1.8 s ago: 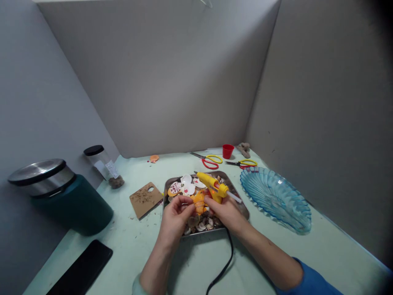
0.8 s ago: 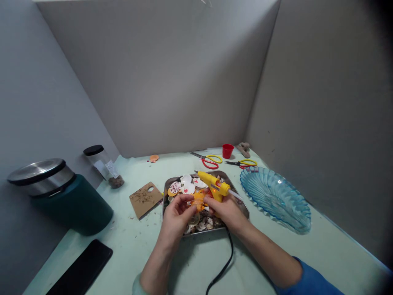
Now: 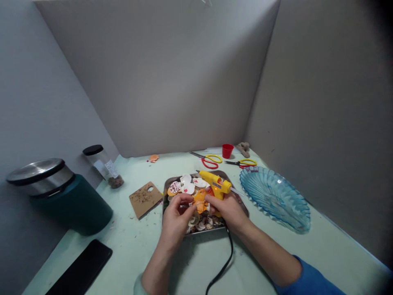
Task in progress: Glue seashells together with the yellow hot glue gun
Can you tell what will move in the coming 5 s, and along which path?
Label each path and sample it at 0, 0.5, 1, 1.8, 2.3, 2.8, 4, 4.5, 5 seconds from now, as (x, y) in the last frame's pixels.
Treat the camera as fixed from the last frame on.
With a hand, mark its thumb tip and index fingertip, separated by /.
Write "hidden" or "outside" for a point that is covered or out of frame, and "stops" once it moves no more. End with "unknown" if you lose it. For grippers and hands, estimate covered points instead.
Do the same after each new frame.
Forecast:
yellow hot glue gun: (217, 184) (217, 184) (216, 185) (216, 185) (216, 185) (214, 187) (202, 205) (204, 203) (207, 198)
orange scallop shell: (200, 201) (197, 202) (199, 218) (197, 215) (194, 206) (192, 205) (179, 202) (180, 201) (183, 200)
left hand: (198, 205)/(193, 201) (195, 199)/(192, 202) (196, 199)/(193, 204) (201, 216)/(202, 203) (193, 203)/(189, 200) (197, 203)/(186, 202) (188, 194)/(179, 197) stops
right hand: (205, 196)/(207, 192) (205, 193)/(207, 192) (204, 195)/(205, 192) (205, 195)/(205, 192) (204, 196)/(205, 193) (201, 201)/(203, 196) (197, 215)/(201, 215) (198, 212)/(201, 212) (200, 208)/(198, 205)

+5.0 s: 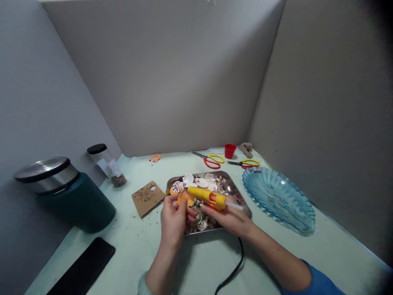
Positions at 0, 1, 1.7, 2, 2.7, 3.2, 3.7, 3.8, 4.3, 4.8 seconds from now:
yellow hot glue gun: (209, 198) (215, 192) (215, 191) (213, 193) (210, 198) (210, 198) (210, 199) (210, 199) (215, 194) (216, 196)
right hand: (202, 208)/(200, 205) (205, 200)/(203, 200) (205, 200)/(203, 200) unknown

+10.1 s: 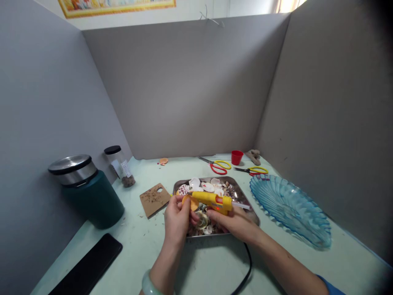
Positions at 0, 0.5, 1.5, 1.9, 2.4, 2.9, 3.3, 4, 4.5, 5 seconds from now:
yellow hot glue gun: (216, 202) (218, 199) (220, 197) (222, 195) (209, 206) (229, 190) (229, 193) (233, 193) (230, 196) (229, 196)
orange scallop shell: (190, 204) (192, 202) (190, 201) (185, 198) (181, 199) (200, 208) (202, 208) (201, 206) (204, 209) (206, 211)
left hand: (193, 195)/(186, 200) (194, 195)/(187, 200) (191, 195)/(186, 199) (186, 194)/(180, 197) (183, 193)/(177, 196) (206, 204)/(201, 199) (210, 205)/(204, 202) (205, 199)/(200, 200) (206, 202)/(203, 203) (208, 206)/(207, 206)
right hand: (207, 212)/(207, 213) (208, 209)/(209, 211) (208, 209)/(212, 213) (215, 205)/(214, 200) (218, 220)/(211, 211) (210, 201)/(213, 200) (211, 199)/(212, 202) (214, 198)/(217, 197) (214, 199)/(215, 197) (214, 201)/(214, 199)

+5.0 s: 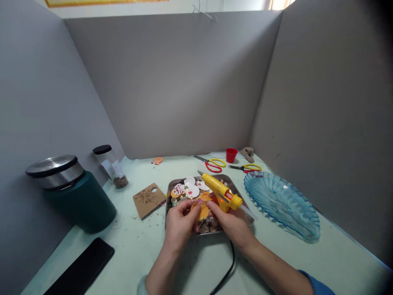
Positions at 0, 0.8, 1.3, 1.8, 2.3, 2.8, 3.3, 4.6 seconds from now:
yellow hot glue gun: (223, 194) (220, 196) (230, 186) (227, 188) (224, 190) (222, 192) (220, 193) (213, 203)
orange scallop shell: (201, 211) (199, 211) (195, 214) (197, 218) (202, 224) (202, 224) (202, 223) (183, 203)
left hand: (202, 205)/(201, 205) (203, 200)/(199, 202) (200, 205)/(199, 208) (198, 212)/(196, 207) (195, 204)/(197, 205) (195, 203)/(198, 206) (196, 219)/(196, 219) (191, 196)/(190, 194)
right hand: (208, 200)/(208, 197) (206, 201)/(207, 202) (219, 192)/(220, 193) (218, 194)/(218, 193) (212, 199)/(211, 195) (210, 203)/(208, 199) (205, 202)/(208, 200) (201, 212)/(196, 203)

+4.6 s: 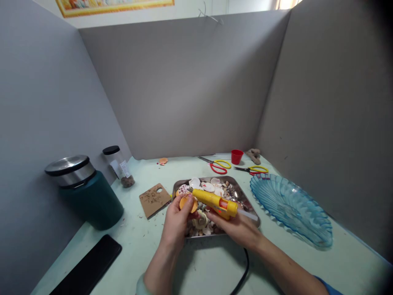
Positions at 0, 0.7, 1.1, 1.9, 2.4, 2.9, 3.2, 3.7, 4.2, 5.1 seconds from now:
right hand: (207, 214)/(201, 204) (209, 214)/(208, 215) (209, 212)/(206, 211) stops

